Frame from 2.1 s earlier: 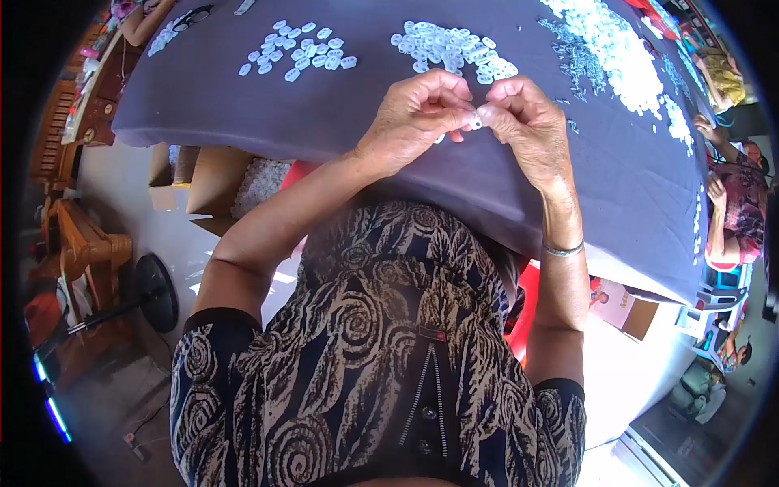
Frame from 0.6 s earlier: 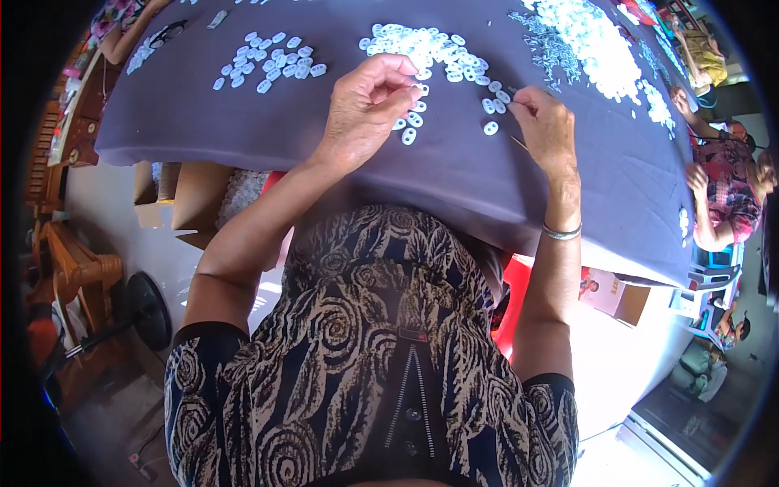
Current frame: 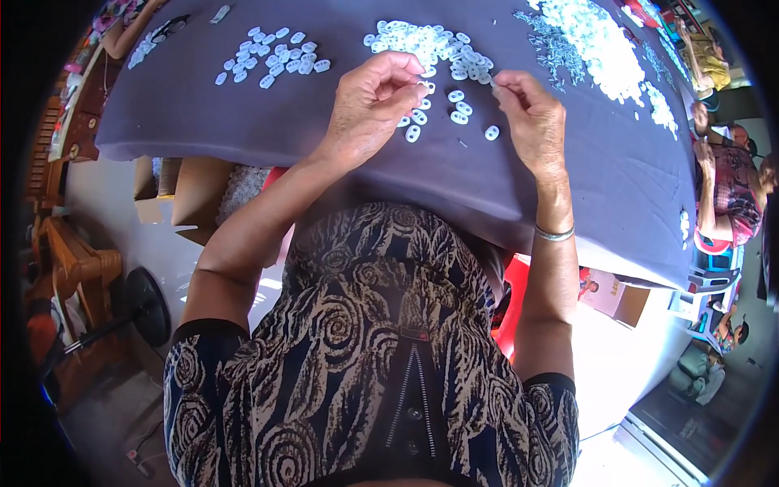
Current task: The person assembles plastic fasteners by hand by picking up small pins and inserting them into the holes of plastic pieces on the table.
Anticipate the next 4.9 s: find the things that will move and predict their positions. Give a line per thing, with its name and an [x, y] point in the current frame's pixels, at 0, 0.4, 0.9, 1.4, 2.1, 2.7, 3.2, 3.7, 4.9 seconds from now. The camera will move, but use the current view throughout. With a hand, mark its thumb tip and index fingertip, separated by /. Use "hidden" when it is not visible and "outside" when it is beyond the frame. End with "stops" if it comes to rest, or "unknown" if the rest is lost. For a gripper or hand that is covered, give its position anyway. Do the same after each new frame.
white oval plastic fastener piece: [426, 88] [428, 90] [434, 97] [438, 105] [446, 118] stops
small grey pin: [463, 144] [463, 144] hidden hidden [449, 108] [448, 109] stops
right hand: [499, 91]/[497, 81] [514, 105]/[518, 101] [459, 147]/[468, 135] [460, 133]/[464, 131] [458, 101]/[458, 101] [459, 100]/[456, 98] [456, 104]/[452, 103] stops

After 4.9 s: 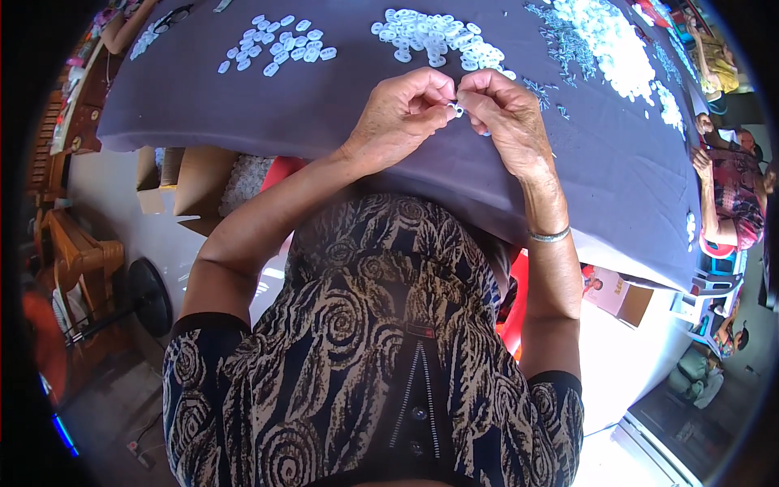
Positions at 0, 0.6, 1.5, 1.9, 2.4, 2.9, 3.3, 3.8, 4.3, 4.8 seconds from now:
left hand: [453, 114]/[452, 103] [451, 111]/[453, 97] [454, 110]/[455, 95] [451, 108]/[454, 94] [452, 111]/[453, 91] [448, 111]/[445, 89] stops

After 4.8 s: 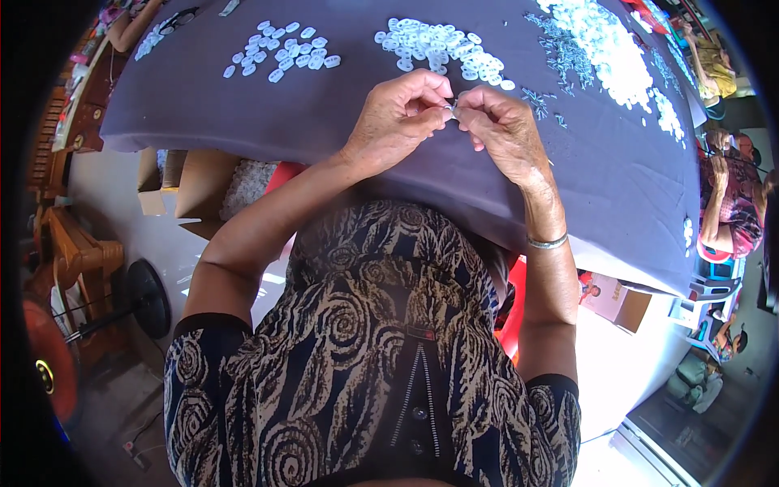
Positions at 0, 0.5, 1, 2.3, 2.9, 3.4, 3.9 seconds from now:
white oval plastic fastener piece: [452, 112] [445, 103] [446, 100] [435, 89] [431, 82] stops
left hand: [448, 114]/[451, 96] [442, 106]/[442, 92] [442, 102]/[441, 90] [432, 92]/[430, 82] stops
right hand: [458, 113]/[458, 116] [459, 112]/[456, 112] [458, 116]/[455, 114] [428, 127]/[445, 117] [421, 135]/[438, 125] [422, 133]/[436, 124] [427, 139]/[440, 130]

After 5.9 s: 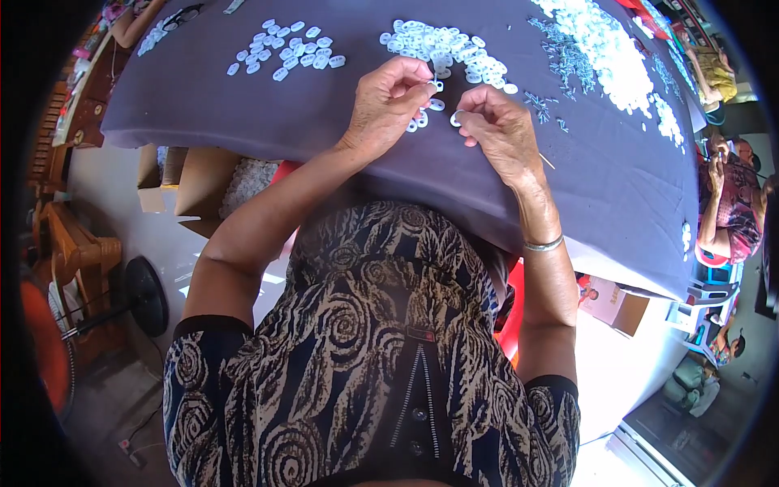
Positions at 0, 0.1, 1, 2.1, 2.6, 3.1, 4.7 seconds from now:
white oval plastic fastener piece: [456, 119] [454, 122] [457, 127] [454, 117] [451, 118] [464, 107] [467, 102]
right hand: [460, 116]/[458, 112] [458, 119]/[457, 114] [463, 129]/[465, 122] [458, 118]/[458, 114] [456, 120]/[455, 115] [466, 108]/[461, 104] [477, 100]/[469, 91]

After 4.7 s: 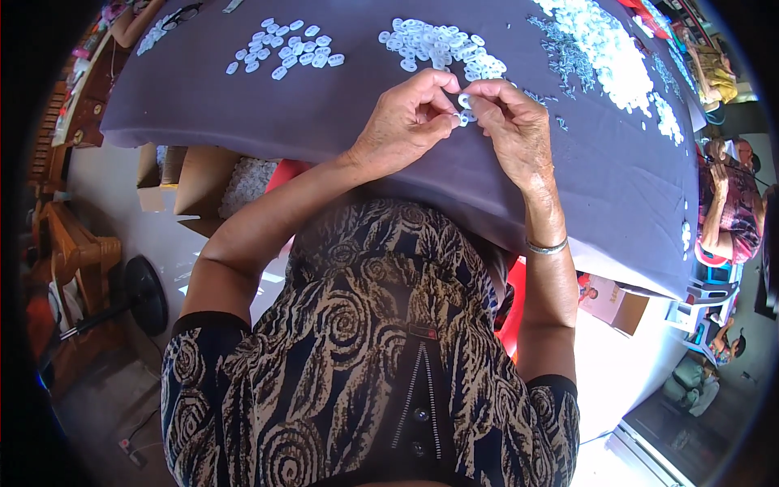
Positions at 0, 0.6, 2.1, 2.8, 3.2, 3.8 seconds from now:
white oval plastic fastener piece: hidden hidden [455, 109] [457, 116] [462, 124] [463, 125]
white oval plastic fastener piece: [466, 101] [469, 101] [469, 128] [472, 111] [473, 104] [466, 109]
right hand: [476, 99]/[469, 90] [478, 99]/[472, 92] [476, 133]/[483, 123] [483, 116]/[484, 109] [481, 103]/[477, 101] [474, 106]/[471, 103]

